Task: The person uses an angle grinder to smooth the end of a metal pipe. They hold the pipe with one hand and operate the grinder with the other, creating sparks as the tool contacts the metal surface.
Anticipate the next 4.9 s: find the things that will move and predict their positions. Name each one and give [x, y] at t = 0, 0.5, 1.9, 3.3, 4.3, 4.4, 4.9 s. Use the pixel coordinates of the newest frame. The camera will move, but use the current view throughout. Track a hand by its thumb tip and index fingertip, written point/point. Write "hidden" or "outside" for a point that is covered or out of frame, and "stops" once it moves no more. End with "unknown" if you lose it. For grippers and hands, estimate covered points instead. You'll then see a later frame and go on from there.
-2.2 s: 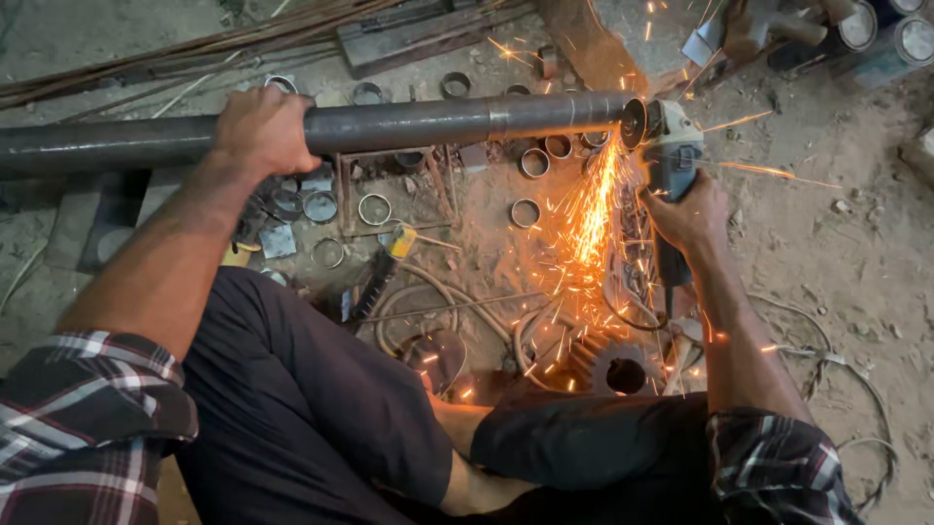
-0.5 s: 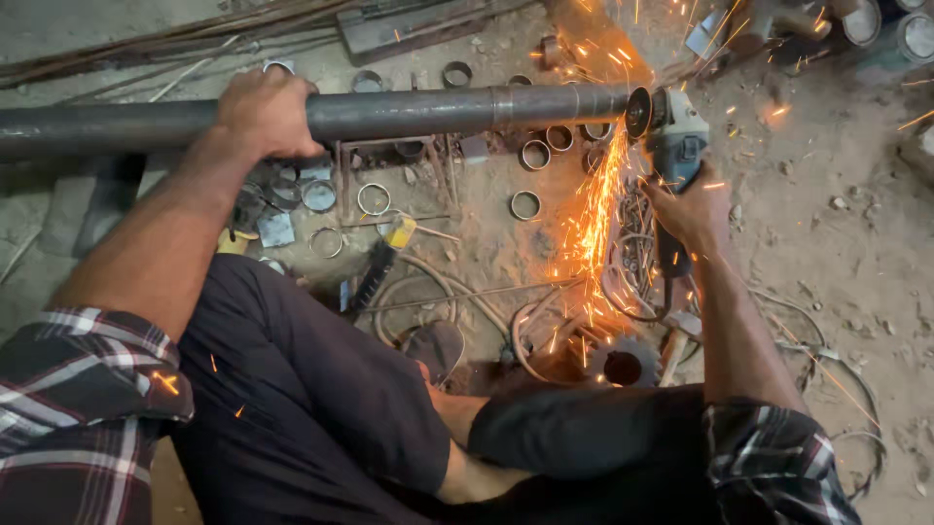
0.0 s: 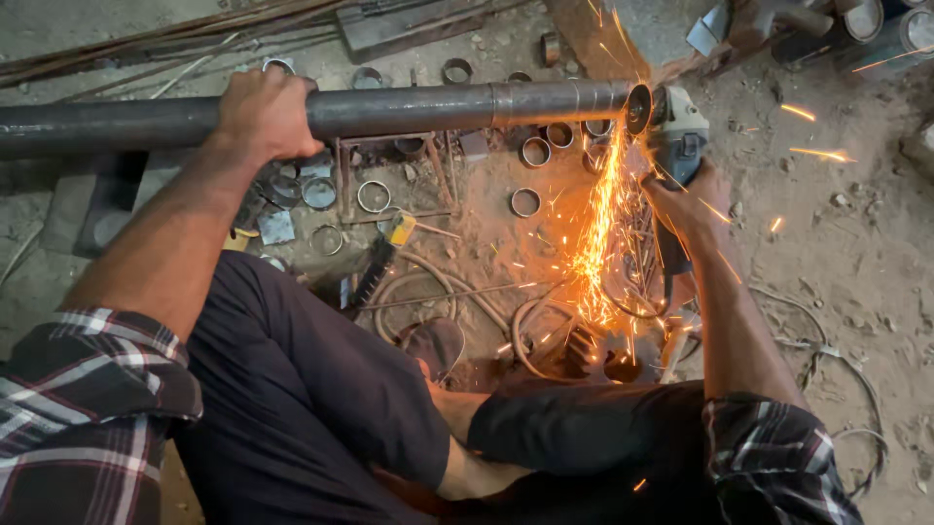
left hand: [325, 151]/[314, 92] [324, 146]/[314, 87] [328, 160]/[313, 91] [322, 142]/[310, 90] [320, 147]/[306, 79] [320, 147]/[308, 73] [324, 150]/[314, 94]
right hand: [641, 175]/[676, 163] [638, 169]/[682, 154] [652, 186]/[687, 165] [655, 189]/[697, 163] [661, 184]/[696, 157] [660, 187]/[706, 159] [653, 186]/[695, 158]

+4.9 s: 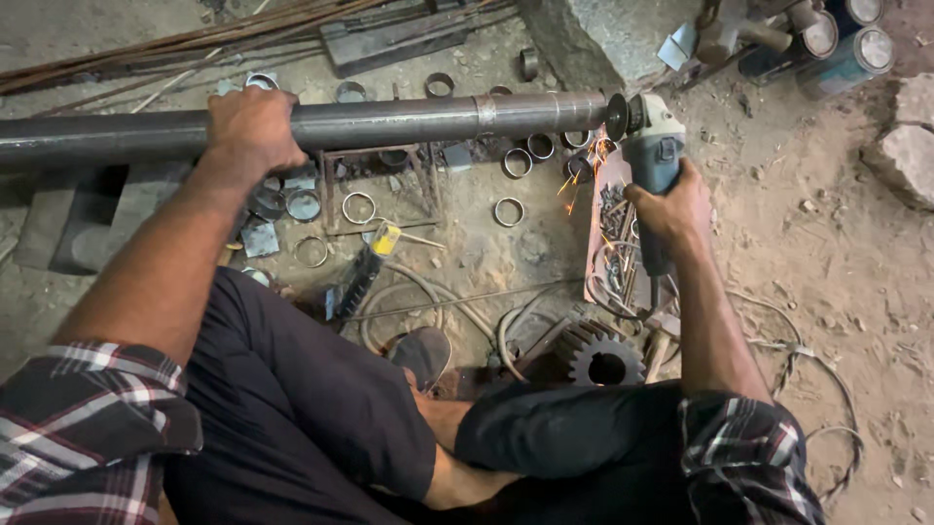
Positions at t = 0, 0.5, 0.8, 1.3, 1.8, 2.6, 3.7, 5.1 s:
long dark metal pipe: [306, 127] [297, 127] [298, 127] [384, 128] [323, 123] [305, 121] [298, 121] [294, 122]
angle grinder: [652, 166] [654, 156] [654, 153] [652, 165] [655, 156] [648, 146] [635, 159] [634, 163]
left hand: [308, 163]/[297, 108] [311, 164]/[293, 113] [309, 162]/[294, 113] [303, 158]/[289, 110] [291, 160]/[277, 111] [298, 157]/[285, 111] [296, 156]/[288, 106] [306, 160]/[275, 104]
right hand: [630, 192]/[668, 165] [626, 180]/[667, 154] [627, 178]/[668, 154] [629, 185]/[673, 159] [628, 181]/[660, 161] [624, 173]/[660, 151] [612, 185]/[642, 166] [602, 186]/[637, 168]

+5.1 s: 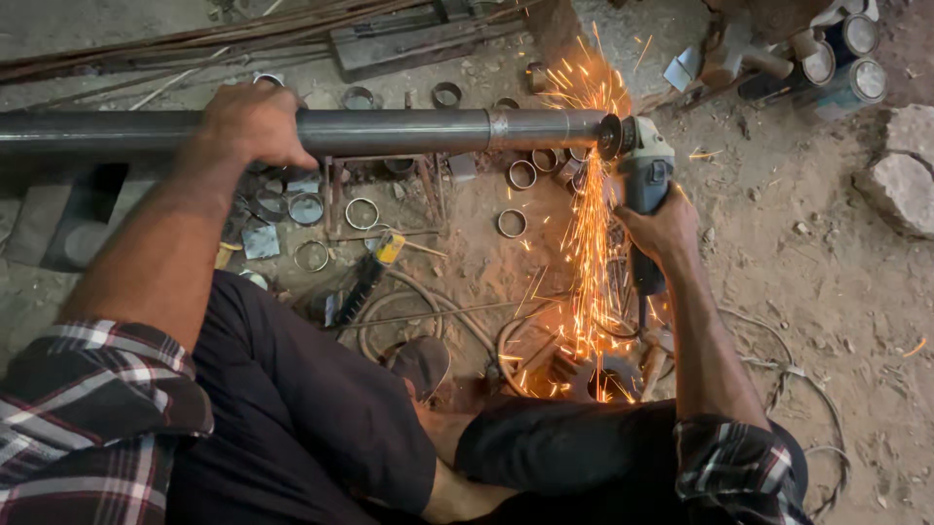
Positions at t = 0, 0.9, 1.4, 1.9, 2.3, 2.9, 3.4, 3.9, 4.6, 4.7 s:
left hand: [317, 171]/[288, 112] [316, 167]/[300, 117] [316, 157]/[304, 113] [319, 171]/[306, 113] [317, 163]/[306, 114] [319, 176]/[294, 116] [318, 170]/[298, 115] [316, 166]/[300, 116] [316, 170]/[302, 121] [315, 170]/[312, 118]

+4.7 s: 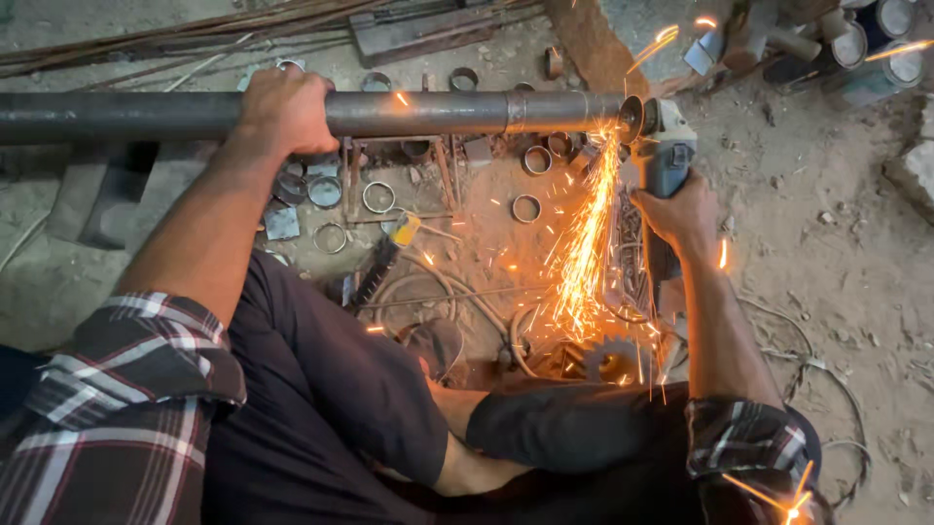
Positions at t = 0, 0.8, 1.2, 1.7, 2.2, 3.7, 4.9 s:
angle grinder: [664, 169] [663, 170] [665, 171] [663, 173] [662, 172] [670, 174] [699, 169]
left hand: [336, 146]/[333, 95] [340, 151]/[329, 78] [341, 145]/[329, 98] [336, 140]/[329, 100] [348, 152]/[328, 104] [348, 149]/[337, 92] [350, 146]/[333, 75]
right hand: [630, 189]/[666, 176] [623, 188]/[657, 173] [629, 193]/[660, 180] [630, 195]/[662, 184] [629, 191]/[662, 183] [636, 196]/[674, 183] [661, 192]/[697, 179]

